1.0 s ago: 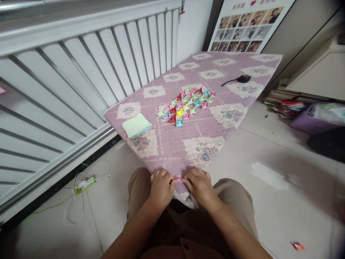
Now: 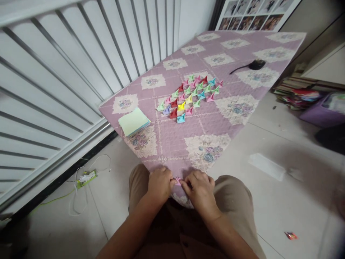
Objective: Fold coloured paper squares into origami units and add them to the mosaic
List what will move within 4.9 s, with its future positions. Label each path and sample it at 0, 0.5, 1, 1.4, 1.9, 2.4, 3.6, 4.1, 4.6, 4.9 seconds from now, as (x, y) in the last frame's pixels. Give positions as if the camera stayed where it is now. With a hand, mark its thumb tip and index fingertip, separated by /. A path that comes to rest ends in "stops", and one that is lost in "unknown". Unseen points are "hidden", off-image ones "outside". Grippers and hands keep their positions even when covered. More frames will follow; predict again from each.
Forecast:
pink origami unit: (177, 181) (177, 179) (178, 182) (179, 189) (178, 191) (179, 183) (178, 176) (182, 166) (184, 153) (184, 152)
left hand: (174, 180)/(171, 180) (178, 180)/(171, 179) (178, 184)/(174, 182) (176, 186)/(175, 186) (175, 186)/(175, 189) (169, 180)/(171, 180) (175, 175)/(179, 173) (175, 168)/(180, 167) (176, 156)/(179, 150) (166, 154)/(170, 145)
right hand: (182, 178)/(187, 184) (182, 179)/(187, 184) (184, 180)/(185, 180) (183, 186)/(185, 187) (180, 187)/(181, 192) (188, 183)/(187, 183) (183, 174)/(182, 174) (191, 167)/(187, 162) (199, 162)/(197, 160) (194, 162)/(192, 162)

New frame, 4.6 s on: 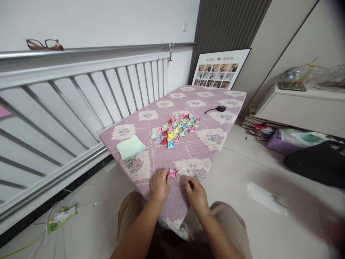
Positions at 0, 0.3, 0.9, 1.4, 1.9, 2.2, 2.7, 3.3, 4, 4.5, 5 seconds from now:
pink origami unit: (173, 173) (172, 173) (172, 171) (173, 170) hidden hidden hidden hidden (192, 136) stops
left hand: (167, 177)/(169, 172) (158, 175)/(162, 167) (157, 171)/(159, 167) stops
right hand: (185, 181)/(184, 180) (182, 182)/(180, 182) (171, 176)/(169, 175) (169, 175)/(168, 179) (186, 155)/(184, 157) (191, 141)/(190, 144) (188, 137)/(187, 139) (190, 137)/(189, 137) (188, 138)/(194, 132) (188, 138)/(192, 132) (195, 134)/(194, 135)

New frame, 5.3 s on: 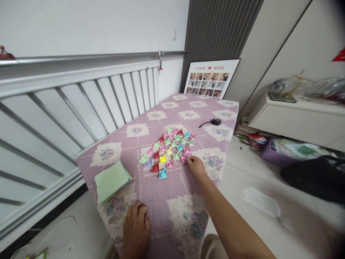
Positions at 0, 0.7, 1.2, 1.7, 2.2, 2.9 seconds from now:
right hand: (188, 158)/(187, 161) (185, 158)/(185, 161) (186, 159)/(182, 156) (182, 158)/(181, 157) (183, 159)/(181, 159) (185, 188)/(182, 181)

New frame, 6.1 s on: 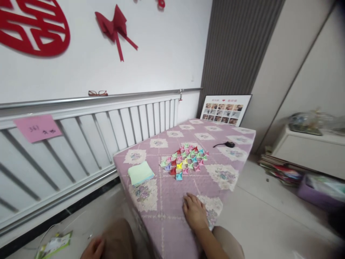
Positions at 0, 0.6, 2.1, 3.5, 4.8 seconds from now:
light green paper square: (141, 173) (140, 169) (168, 195) (171, 194) (171, 194)
left hand: (108, 230)/(107, 226) (145, 176)/(144, 171) (174, 207)/(175, 207) (161, 196)/(162, 185) (167, 211)/(165, 191)
right hand: (186, 202)/(183, 198) (183, 201)/(183, 197) (184, 206)/(179, 192) (178, 194)/(180, 198) (178, 195)/(180, 199)

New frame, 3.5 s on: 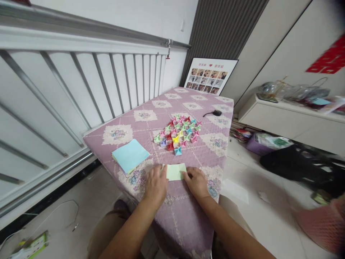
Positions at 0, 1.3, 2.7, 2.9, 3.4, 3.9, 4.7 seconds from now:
left hand: (166, 178)/(165, 165) (175, 192)/(168, 170) (164, 183)/(163, 168) (163, 181)/(163, 169) (160, 176)/(164, 172) (162, 177)/(160, 177) (162, 174)/(158, 174)
right hand: (184, 171)/(185, 174) (183, 172)/(186, 175) (182, 181)/(184, 169) (170, 183)/(170, 176) (173, 178)/(172, 179) (175, 177)/(175, 180) (174, 176)/(178, 181)

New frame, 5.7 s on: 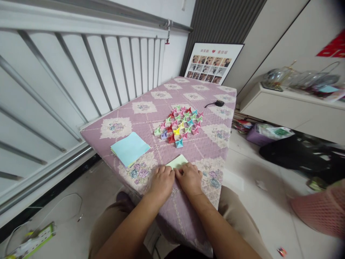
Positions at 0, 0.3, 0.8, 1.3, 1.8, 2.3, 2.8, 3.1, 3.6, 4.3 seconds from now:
light green paper square: (177, 163) (176, 165) (177, 166) (178, 165) (177, 163) (175, 161) (178, 163) (180, 170) (182, 169) (183, 167)
left hand: (173, 176)/(174, 174) (177, 187)/(176, 174) (174, 188)/(172, 173) (174, 180)/(173, 174) (169, 173)/(170, 169) (165, 167)/(167, 169) (151, 157)/(154, 155) (178, 186)/(179, 170) (180, 182)/(179, 175) (173, 169)/(171, 171)
right hand: (176, 169)/(180, 174) (182, 168)/(180, 165) (177, 183)/(171, 174) (190, 179)/(186, 173) (174, 173)/(174, 170) (177, 171)/(177, 172) (187, 160)/(188, 163) (187, 168)/(188, 167) (188, 178)/(185, 174) (188, 172)/(189, 177)

